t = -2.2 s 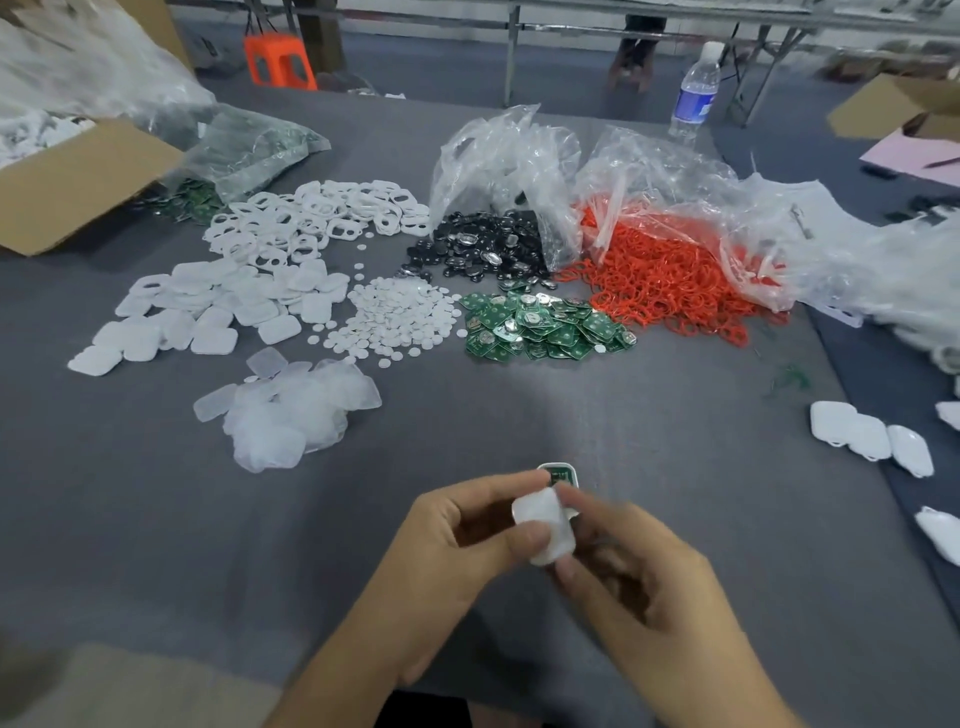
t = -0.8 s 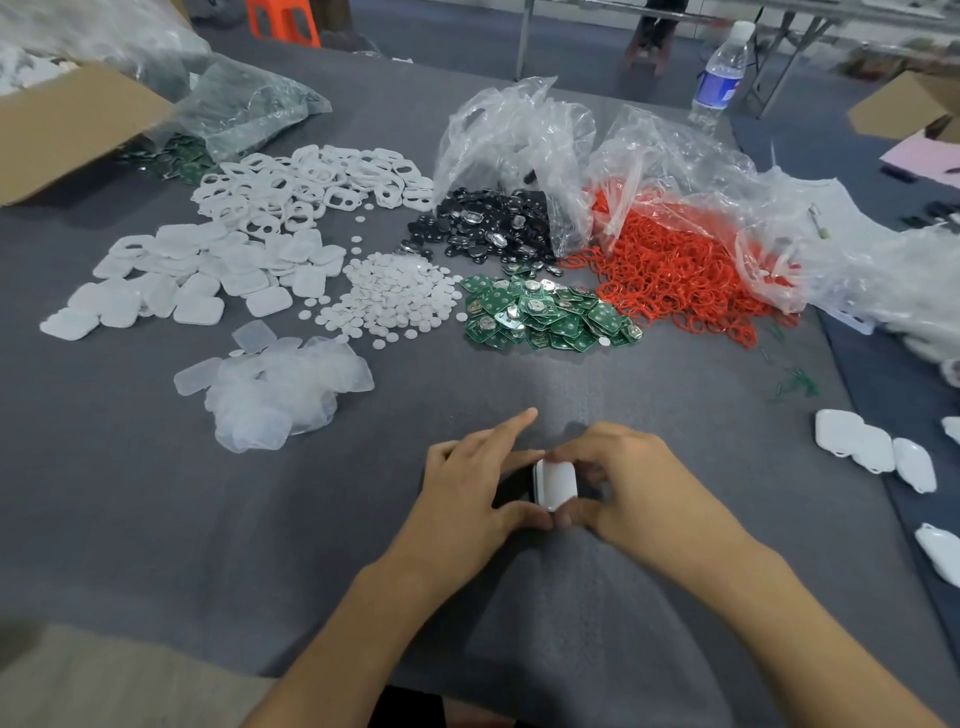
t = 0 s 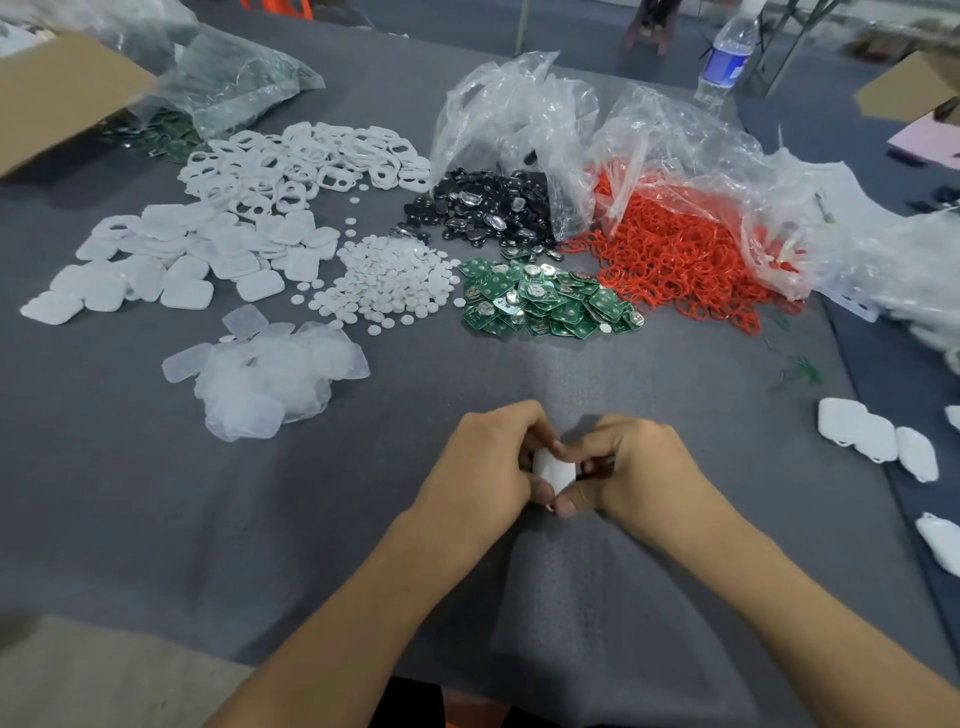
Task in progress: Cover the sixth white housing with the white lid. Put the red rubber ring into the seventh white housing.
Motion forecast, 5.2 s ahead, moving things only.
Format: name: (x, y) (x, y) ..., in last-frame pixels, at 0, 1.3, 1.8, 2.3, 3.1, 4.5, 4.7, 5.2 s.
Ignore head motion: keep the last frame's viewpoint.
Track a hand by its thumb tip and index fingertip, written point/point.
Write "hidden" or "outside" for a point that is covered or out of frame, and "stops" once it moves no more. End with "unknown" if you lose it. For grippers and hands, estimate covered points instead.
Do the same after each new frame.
white lid: (555, 471) (559, 476) (666, 496) (918, 534) (926, 537) stops
white housing with circuit board: (552, 479) (558, 482) (656, 502) (899, 538) hidden hidden hidden hidden
white housing with two holes: hidden hidden hidden hidden hidden (306, 165) (390, 239) (523, 453)
left hand: (536, 500)/(551, 453) (557, 499)/(561, 461) (656, 513)/(651, 483) (890, 534)/(861, 536) (608, 448)/(646, 404) (286, 153)/(287, 139) (389, 226)/(384, 232) (527, 475)/(523, 455)
right hand: (554, 518)/(546, 459) (563, 484)/(556, 462) (662, 500)/(661, 476) (923, 546)/(929, 528) (647, 433)/(644, 414) (325, 176)/(315, 151) (407, 270)/(395, 245) (567, 462)/(528, 446)

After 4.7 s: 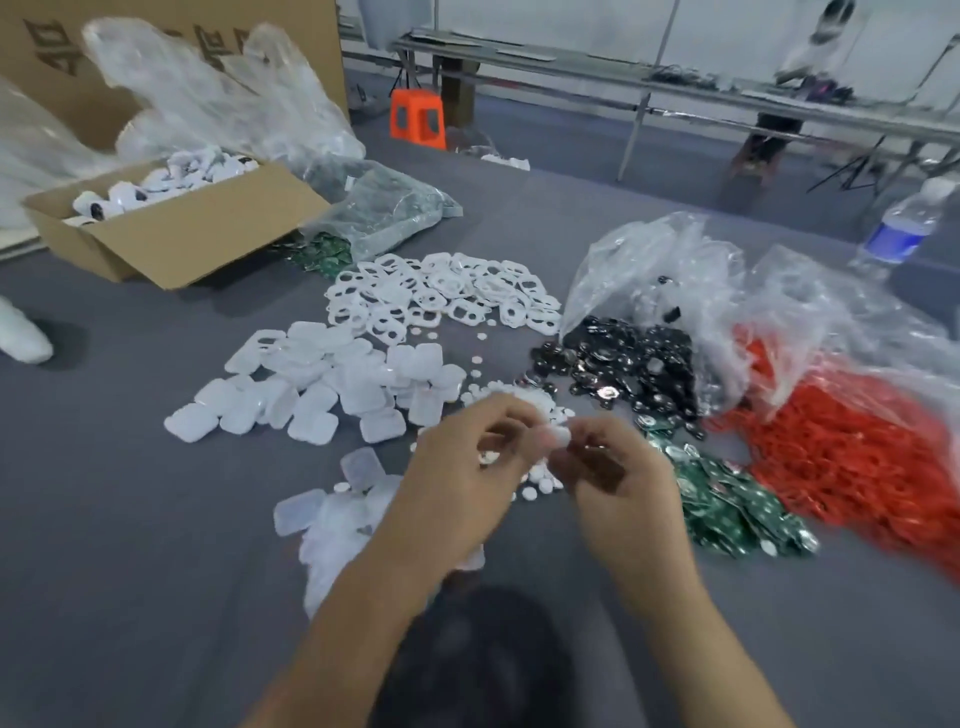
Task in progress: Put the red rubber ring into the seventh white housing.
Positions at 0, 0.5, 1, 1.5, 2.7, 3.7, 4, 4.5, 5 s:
white housing with two holes: (552, 438) outside outside outside outside outside outside outside outside
left hand: (558, 430)/(548, 432) outside outside/(709, 714) outside/(729, 696) outside/(715, 721) outside outside/(697, 673) outside/(689, 666) outside/(686, 697)
right hand: (555, 460)/(552, 440) outside outside (872, 591)/(850, 553) outside outside outside outside outside

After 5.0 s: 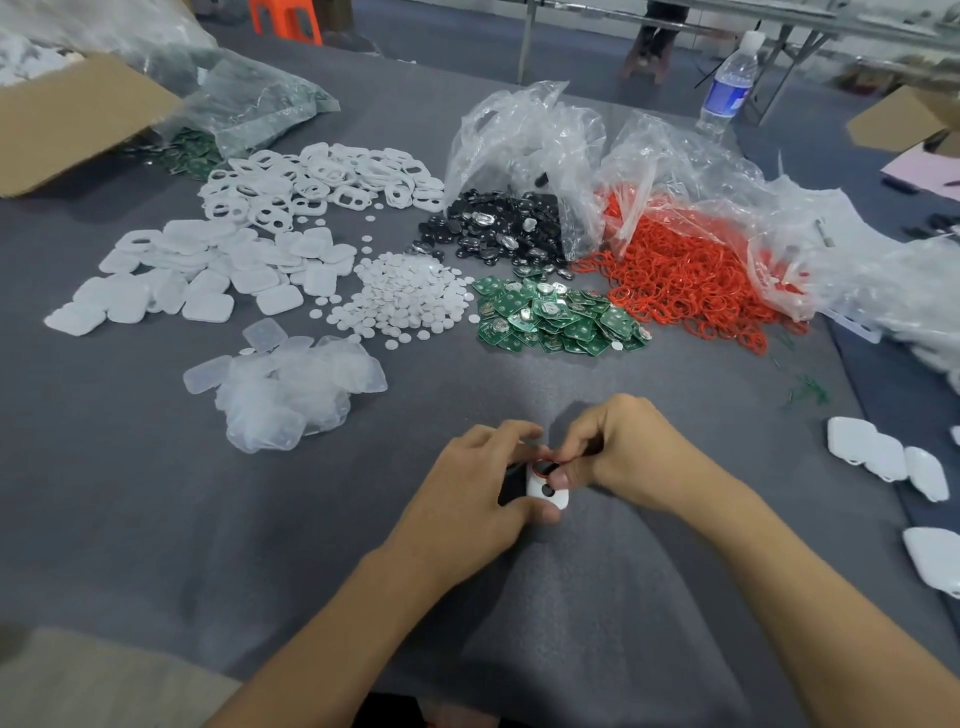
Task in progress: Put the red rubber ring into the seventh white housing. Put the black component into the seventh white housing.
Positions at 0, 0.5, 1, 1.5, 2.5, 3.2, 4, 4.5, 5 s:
black oval component: hidden hidden hidden hidden hidden (507, 221) (613, 452) (623, 490) (578, 487)
left hand: (555, 509)/(540, 433) (550, 510)/(545, 460) (540, 499)/(534, 458) (555, 517)/(557, 468) (484, 251)/(489, 249) (493, 229)/(497, 214) (603, 481)/(601, 450) (607, 495)/(625, 455) (596, 544)/(546, 455)
right hand: (549, 485)/(555, 473) (545, 492)/(557, 464) (561, 490)/(548, 465) (573, 511)/(541, 456) (503, 257)/(498, 261) (515, 225)/(508, 202) (660, 474)/(620, 436) (638, 526)/(640, 476) (601, 496)/(601, 472)

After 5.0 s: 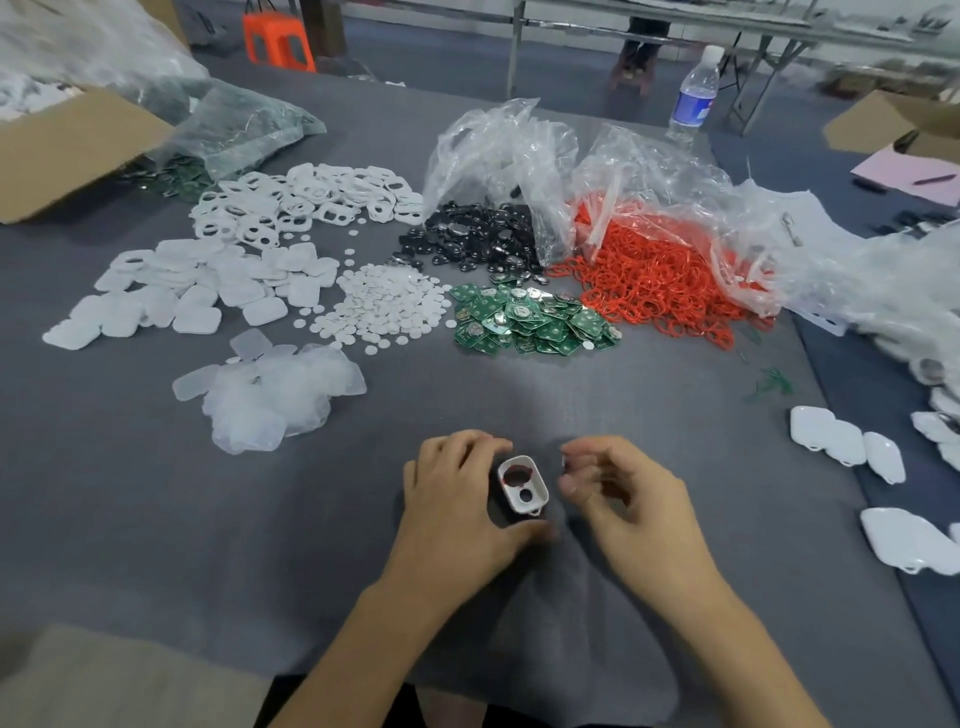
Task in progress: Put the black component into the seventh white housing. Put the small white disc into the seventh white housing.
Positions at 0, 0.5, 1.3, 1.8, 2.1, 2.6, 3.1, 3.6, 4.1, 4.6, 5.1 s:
black oval component: (539, 475) (516, 476) stops
small white disc: hidden hidden hidden hidden hidden hidden hidden hidden (482, 412) (537, 455) (527, 499)
left hand: (561, 530)/(515, 448) (553, 526)/(515, 454) (552, 518)/(524, 450) (547, 522)/(521, 452) (527, 482)/(505, 431) (402, 429)/(412, 403) (396, 373)/(389, 351) (414, 375)/(410, 354) (478, 419)/(477, 406) (519, 494)/(508, 424) (532, 519)/(508, 420)
right hand: (564, 484)/(561, 460) (539, 483)/(508, 470) (521, 474)/(524, 459) (531, 467)/(520, 462) (505, 435)/(491, 432) (534, 374)/(512, 364) (406, 343)/(395, 348) (439, 368)/(424, 360) (489, 419)/(477, 411) (538, 462)/(528, 454) (540, 503)/(525, 516)

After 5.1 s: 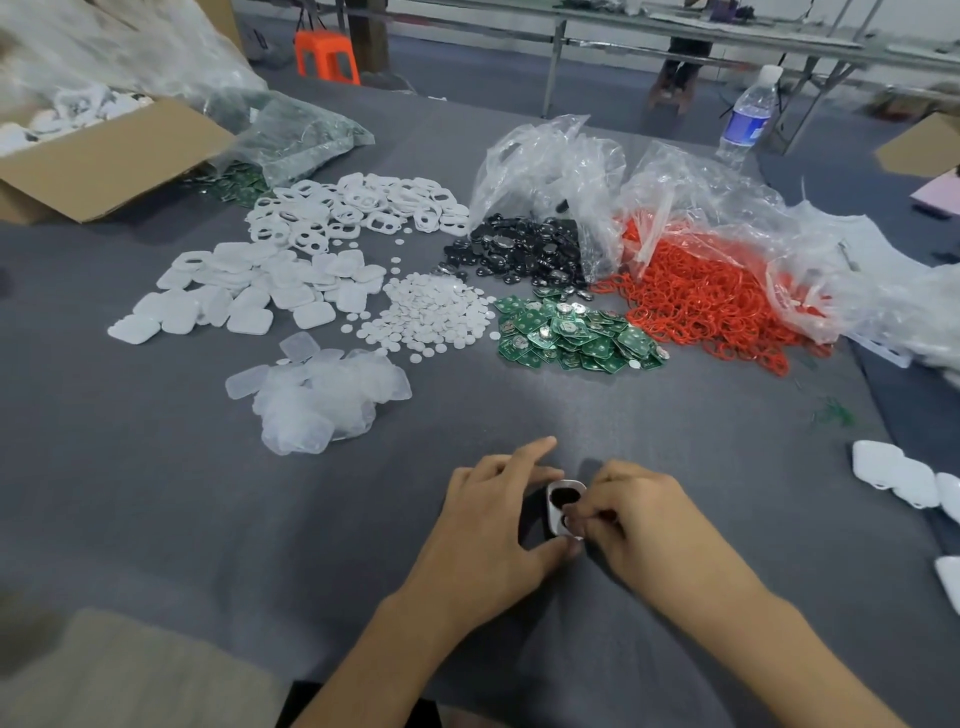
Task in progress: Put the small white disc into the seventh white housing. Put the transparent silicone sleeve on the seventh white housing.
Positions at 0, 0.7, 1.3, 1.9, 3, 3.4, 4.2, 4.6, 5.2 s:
transparent silicone sleeve: hidden hidden hidden (384, 392) (561, 481) (582, 526) (564, 508) stops
left hand: (579, 541)/(558, 437) (577, 544)/(559, 456) (584, 541)/(563, 456) (366, 412)/(380, 388) (537, 476)/(536, 440) (570, 507)/(575, 470) (577, 541)/(559, 450) (577, 524)/(561, 465) (575, 520)/(563, 476)
right hand: (587, 525)/(572, 538) (570, 530)/(574, 513) (597, 523)/(582, 513) (402, 401)/(394, 378) (595, 479)/(585, 459) (592, 540)/(572, 512) (587, 506)/(581, 504) (584, 503)/(583, 499) (574, 507)/(569, 502)

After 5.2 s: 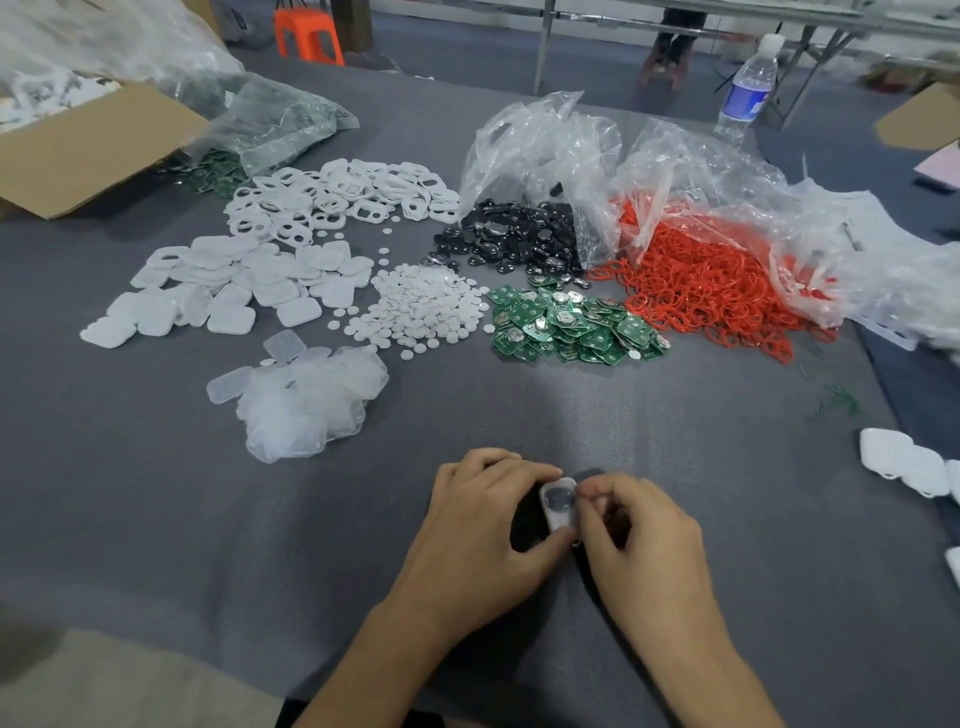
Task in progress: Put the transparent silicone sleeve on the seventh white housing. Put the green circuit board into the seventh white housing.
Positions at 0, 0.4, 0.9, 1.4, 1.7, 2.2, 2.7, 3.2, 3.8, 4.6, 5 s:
green circuit board: hidden hidden hidden hidden hidden hidden (512, 332) (527, 343) (613, 498) (632, 534) (589, 513)
left hand: (577, 523)/(564, 476) (579, 530)/(563, 475) (572, 523)/(562, 468) (553, 499)/(561, 472) (565, 498)/(562, 474) (533, 439)/(540, 414) (504, 336)/(504, 321) (509, 342)/(525, 314) (615, 469)/(600, 401) (575, 555)/(554, 437) (580, 554)/(559, 438)
right hand: (575, 508)/(570, 504) (576, 516)/(555, 499) (587, 502)/(568, 487) (575, 506)/(568, 495) (579, 504)/(566, 493) (572, 440)/(563, 427) (516, 349)/(524, 333) (529, 363)/(542, 327) (609, 526)/(614, 484) (638, 556)/(634, 545) (598, 535)/(596, 519)

